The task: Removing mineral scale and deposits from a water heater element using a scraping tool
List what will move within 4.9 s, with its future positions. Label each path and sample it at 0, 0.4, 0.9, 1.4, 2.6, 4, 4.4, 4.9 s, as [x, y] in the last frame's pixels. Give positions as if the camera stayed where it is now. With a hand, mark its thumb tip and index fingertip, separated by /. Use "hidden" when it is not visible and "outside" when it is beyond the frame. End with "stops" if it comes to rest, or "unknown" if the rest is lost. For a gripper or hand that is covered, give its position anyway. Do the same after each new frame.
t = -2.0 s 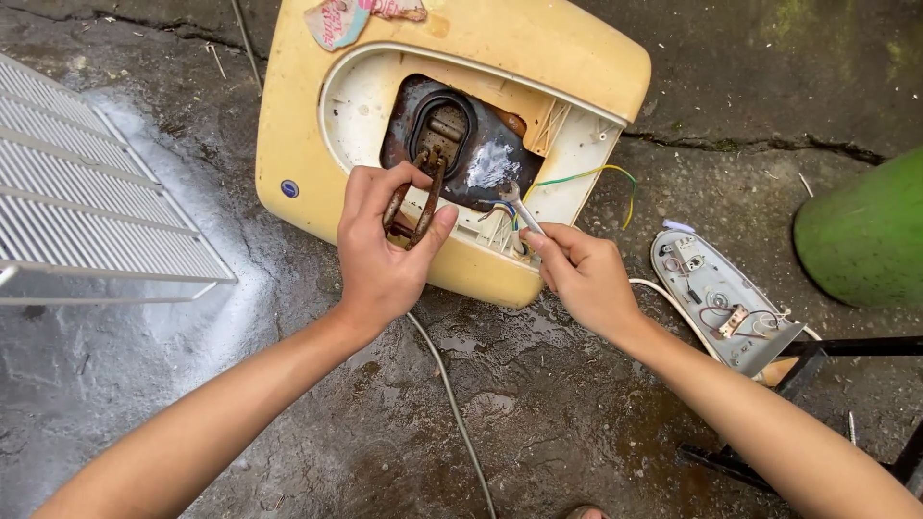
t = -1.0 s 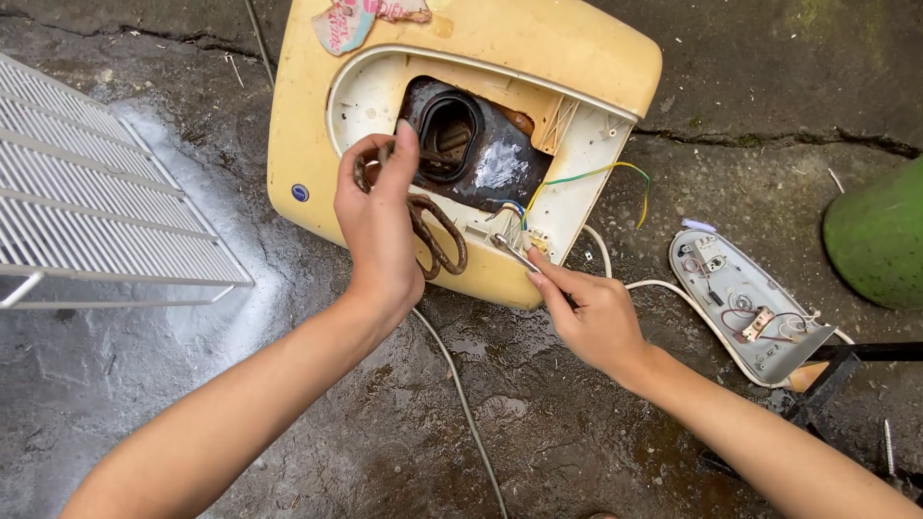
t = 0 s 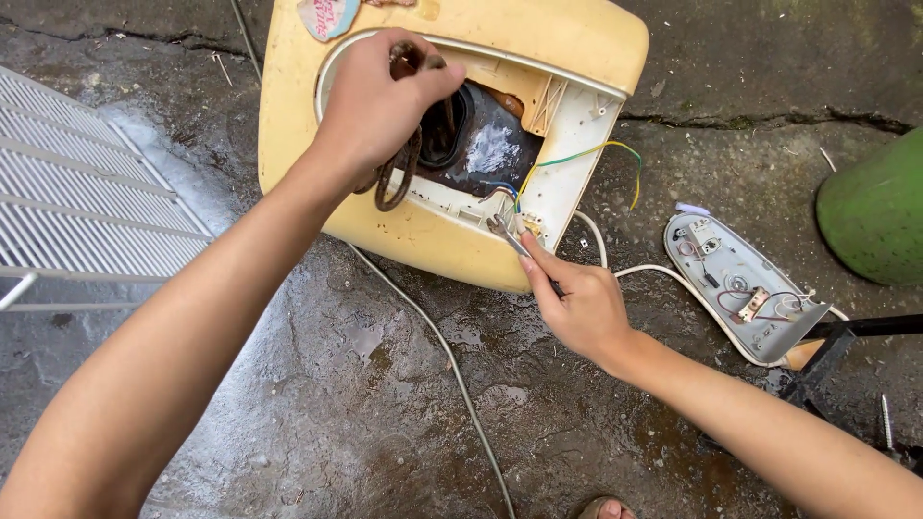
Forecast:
rusty coiled heating element: [404, 137] [399, 161] [391, 145] [387, 190] [406, 231] [412, 240] [413, 256] [410, 259]
silver combination wrench: [524, 252] [524, 254] [522, 245] [510, 160] [441, 160] [450, 219] [460, 192] [462, 180]
yellow water heater: [451, 104] [451, 104] [451, 104] [441, 114] [445, 133] [451, 136] stops
left hand: [453, 73]/[437, 75] [440, 233]/[465, 198] [392, 229]/[414, 214] [383, 273]/[407, 244] [407, 299]/[422, 263] [404, 291]/[434, 269] [409, 306]/[439, 281] [415, 305]/[424, 287]
right hand: [531, 268]/[525, 240] [534, 265]/[521, 244] [534, 261]/[520, 237] [515, 176]/[503, 163] [465, 179]/[451, 156] [476, 248]/[464, 214] [486, 214]/[466, 190] [493, 197]/[477, 176]

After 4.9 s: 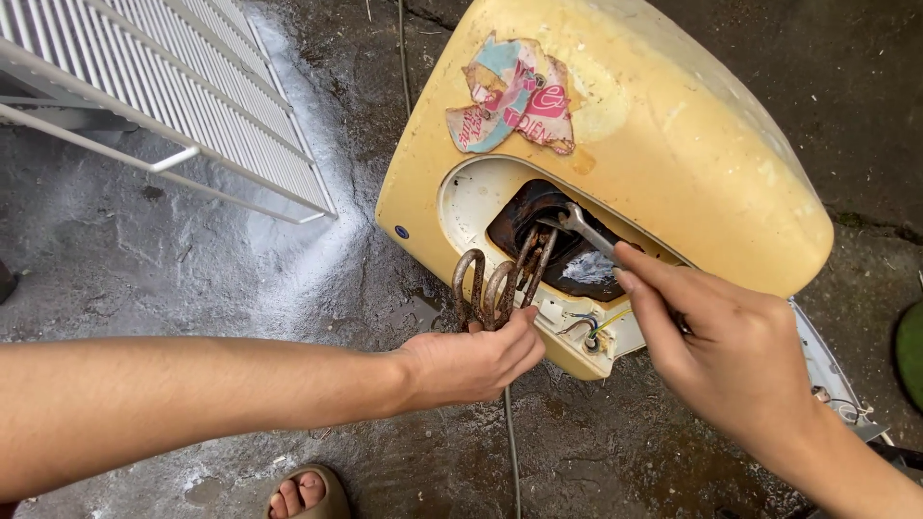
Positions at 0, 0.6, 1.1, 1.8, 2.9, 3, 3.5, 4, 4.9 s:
rusty coiled heating element: [499, 285] [498, 265] [544, 284] [562, 299] [577, 287] [575, 284] [566, 303] [574, 282] [585, 250]
silver combination wrench: [613, 252] [598, 259] [625, 216] [650, 183] [663, 264] [657, 264] [623, 252] [618, 214] [640, 197]
yellow water heater: [598, 185] [613, 179] [612, 154] [600, 198] [588, 211] [588, 206] [588, 193] [590, 182] [588, 172]
left hand: [489, 336]/[503, 319] [506, 319]/[522, 298] [536, 364]/[559, 327] [530, 326]/[545, 312] [533, 327]/[552, 324] [530, 322]/[559, 318] [520, 324]/[563, 322] [532, 315]/[566, 314] [532, 294]/[581, 291]
right hand: [642, 286]/[632, 255] [626, 275]/[616, 255] [665, 214]/[648, 212] [675, 193]/[673, 186] [689, 267]/[664, 256] [675, 266]/[658, 254] [636, 249]/[630, 244] [629, 206]/[616, 218] [643, 189]/[637, 187]

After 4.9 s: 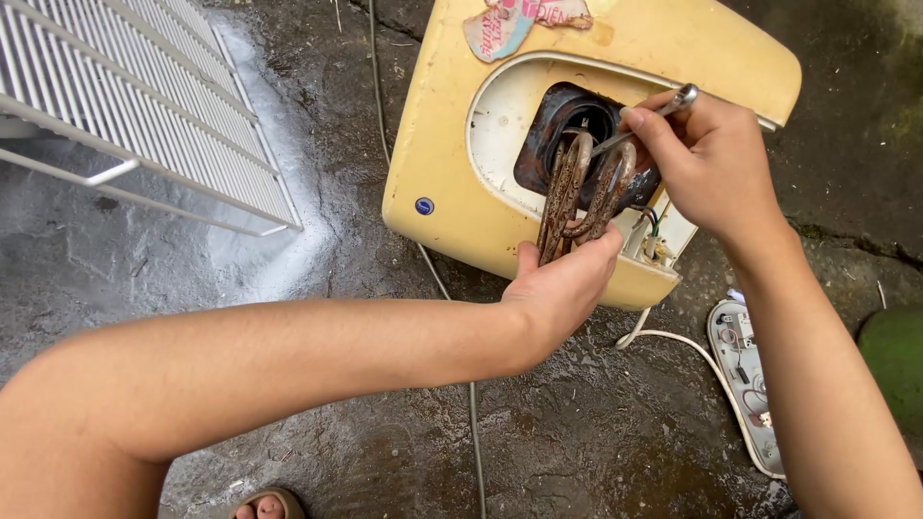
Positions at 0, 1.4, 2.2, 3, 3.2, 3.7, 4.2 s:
silver combination wrench: [635, 130] [639, 175] [635, 167] [648, 172] [643, 187] [645, 196] [643, 207]
left hand: [534, 239]/[579, 239] [523, 254]/[541, 266] [519, 248]/[539, 258] [535, 245]/[541, 253] [539, 242]/[542, 252] [528, 252]/[547, 260] [529, 246]/[536, 254]
right hand: [637, 120]/[631, 121] [648, 166]/[636, 167] [647, 153]/[628, 157] [662, 157]/[643, 165] [653, 176]/[633, 181] [663, 167]/[631, 181] [650, 215]/[642, 193]

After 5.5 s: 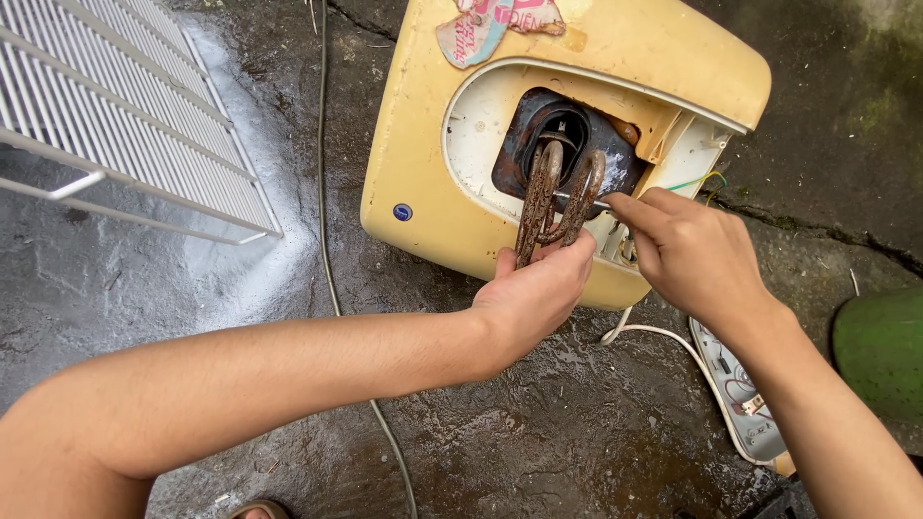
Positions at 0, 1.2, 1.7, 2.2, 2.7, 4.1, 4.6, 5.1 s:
rusty coiled heating element: [560, 198] [523, 210] [527, 212] [524, 209] [519, 215] [560, 171] [550, 147] [563, 159]
silver combination wrench: [617, 206] [580, 221] [580, 215] [584, 207] [585, 216] [612, 216] stops
left hand: [510, 248]/[516, 254] [561, 358]/[611, 325] [558, 184]/[568, 148] [548, 175]/[557, 154] [551, 191]/[560, 161] [594, 161]/[562, 100] [567, 143]/[540, 66] [560, 212]/[574, 90]
right hand: [645, 224]/[617, 199] [593, 230]/[576, 210] [594, 225]/[577, 203] [594, 218]/[584, 201] [594, 225]/[586, 209] [619, 225]/[609, 215] stops

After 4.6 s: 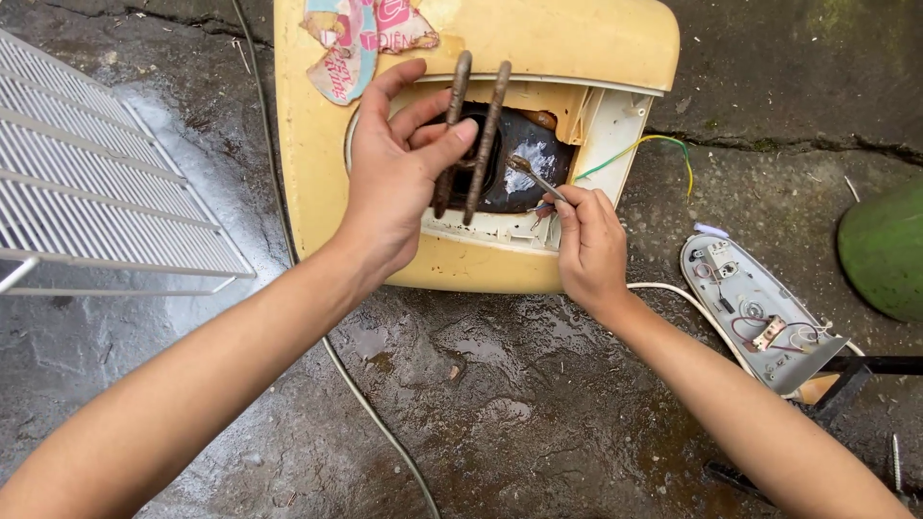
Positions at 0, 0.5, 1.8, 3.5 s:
rusty coiled heating element: [472, 140] [487, 149] [504, 88] [457, 106]
left hand: [467, 139]/[422, 65] [481, 210]/[462, 83] [465, 114]/[476, 53] outside
right hand: [561, 204]/[551, 194] [560, 205]/[549, 196] [564, 201]/[554, 195] [593, 179]/[579, 183]

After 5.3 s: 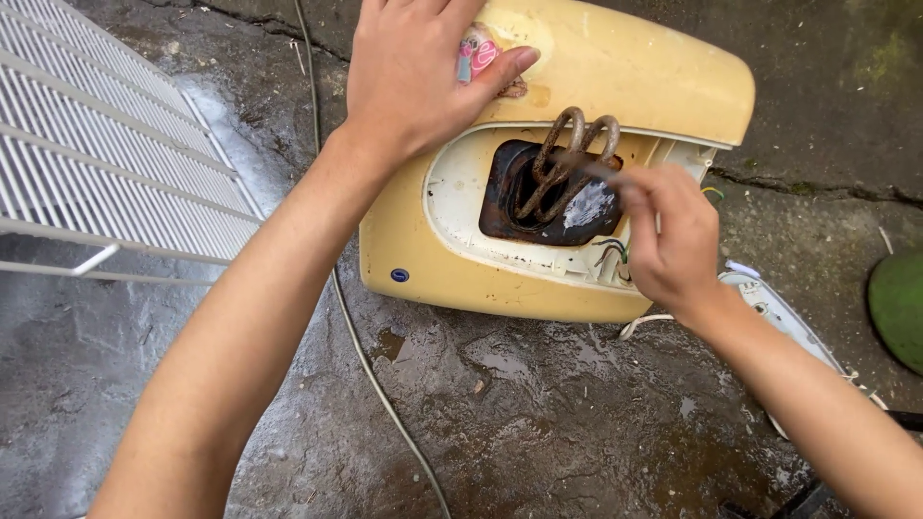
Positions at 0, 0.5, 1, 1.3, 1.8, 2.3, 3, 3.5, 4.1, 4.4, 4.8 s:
rusty coiled heating element: [568, 163] [568, 163] [542, 161] [542, 161] [559, 181] stops
silver combination wrench: [620, 179] [653, 124] [606, 203] [587, 205] [714, 412] [647, 278] [514, 294] [542, 288] [514, 280] [505, 280] [496, 258]
yellow water heater: [548, 156] [530, 163] [530, 149] [526, 143] [534, 150] [538, 156] [540, 151] [539, 153] [538, 155] [541, 154] [540, 148]
left hand: [533, 51]/outside [520, 56]/outside [526, 59]/outside [528, 57]/outside [526, 62]/outside [535, 75]/outside [538, 67]/outside [533, 69]/outside [534, 70]/outside [536, 72]/outside [541, 82]/outside
right hand: [629, 188]/[615, 183] [628, 127]/[594, 90] [630, 160]/[596, 149] [606, 156]/[564, 129] [770, 427]/[738, 341] [690, 253]/[641, 206] [529, 280]/[503, 257] [547, 282]/[520, 270] [517, 285]/[484, 283] [510, 281]/[479, 280] [491, 263]/[465, 261]

